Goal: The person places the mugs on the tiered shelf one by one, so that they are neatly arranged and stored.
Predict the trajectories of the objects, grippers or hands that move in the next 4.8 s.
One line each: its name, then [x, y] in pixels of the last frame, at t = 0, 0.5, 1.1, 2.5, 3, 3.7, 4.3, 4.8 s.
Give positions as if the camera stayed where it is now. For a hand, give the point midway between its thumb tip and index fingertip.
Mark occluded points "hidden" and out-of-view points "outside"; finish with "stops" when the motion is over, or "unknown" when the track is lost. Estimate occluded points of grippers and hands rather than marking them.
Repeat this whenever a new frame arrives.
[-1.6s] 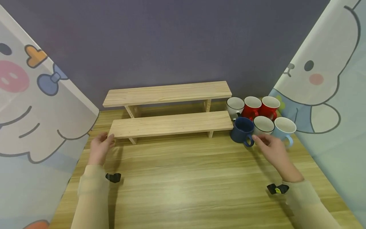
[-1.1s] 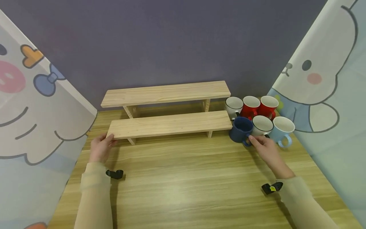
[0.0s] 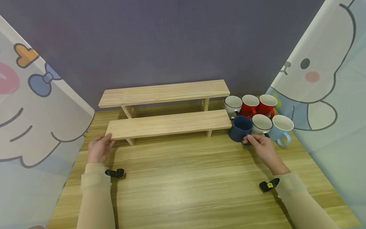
dark blue mug: [240, 128] [241, 131] [246, 125] [193, 107] [159, 101] [125, 91] [116, 83] [118, 83]
right hand: [248, 138] [250, 140] [256, 138] [199, 118] [160, 110] [117, 99] [104, 90] [105, 90]

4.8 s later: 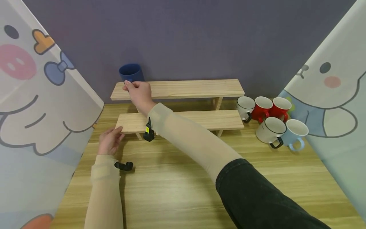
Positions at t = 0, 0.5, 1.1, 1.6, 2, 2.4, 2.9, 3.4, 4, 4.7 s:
right hand: [120, 83] [121, 84] [137, 81] [164, 91] [201, 100] [231, 111] [261, 121] [287, 134] [283, 143] [279, 142]

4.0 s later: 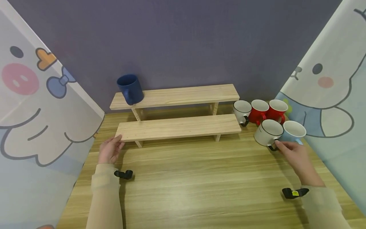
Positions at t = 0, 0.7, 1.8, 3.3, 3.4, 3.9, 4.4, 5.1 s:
white mug with black rim and handle: [269, 133] [268, 132] [267, 130] [202, 107] [197, 104] [181, 90] [173, 85] [173, 86]
right hand: [281, 145] [276, 143] [275, 144] [207, 118] [203, 115] [180, 99] [167, 90] [166, 91]

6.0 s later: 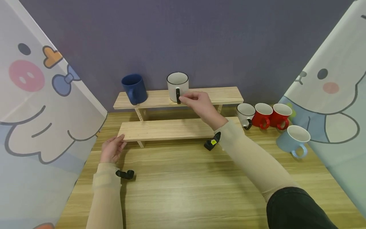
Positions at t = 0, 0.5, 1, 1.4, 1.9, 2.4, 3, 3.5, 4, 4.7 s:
right hand: [180, 96] [200, 102] [226, 109] [248, 114] [276, 123] [309, 135] [316, 149] [306, 152] [302, 151] [304, 150]

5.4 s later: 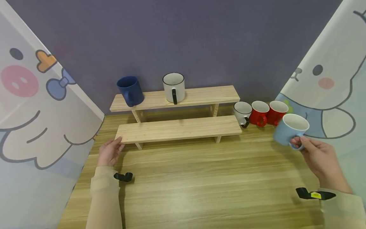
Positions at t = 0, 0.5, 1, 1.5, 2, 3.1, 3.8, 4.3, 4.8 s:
light blue mug: [291, 130] [279, 120] [256, 111] [236, 97] [224, 84] [219, 84] stops
right hand: [303, 141] [292, 132] [266, 119] [242, 102] [226, 87] [220, 87] [229, 90] [245, 99] [254, 110]

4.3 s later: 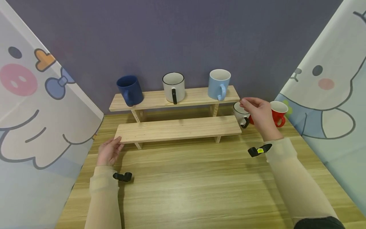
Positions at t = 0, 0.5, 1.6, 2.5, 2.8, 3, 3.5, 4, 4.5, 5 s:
white mug with black rim and handle: [241, 113] [241, 113] [241, 113] [241, 112] [242, 112] [243, 112] [247, 107] [253, 105] [254, 109] [238, 114]
right hand: [245, 99] [254, 110] [246, 119] [247, 119] [247, 119] [248, 119] [252, 115] [258, 113] [260, 120] [248, 127]

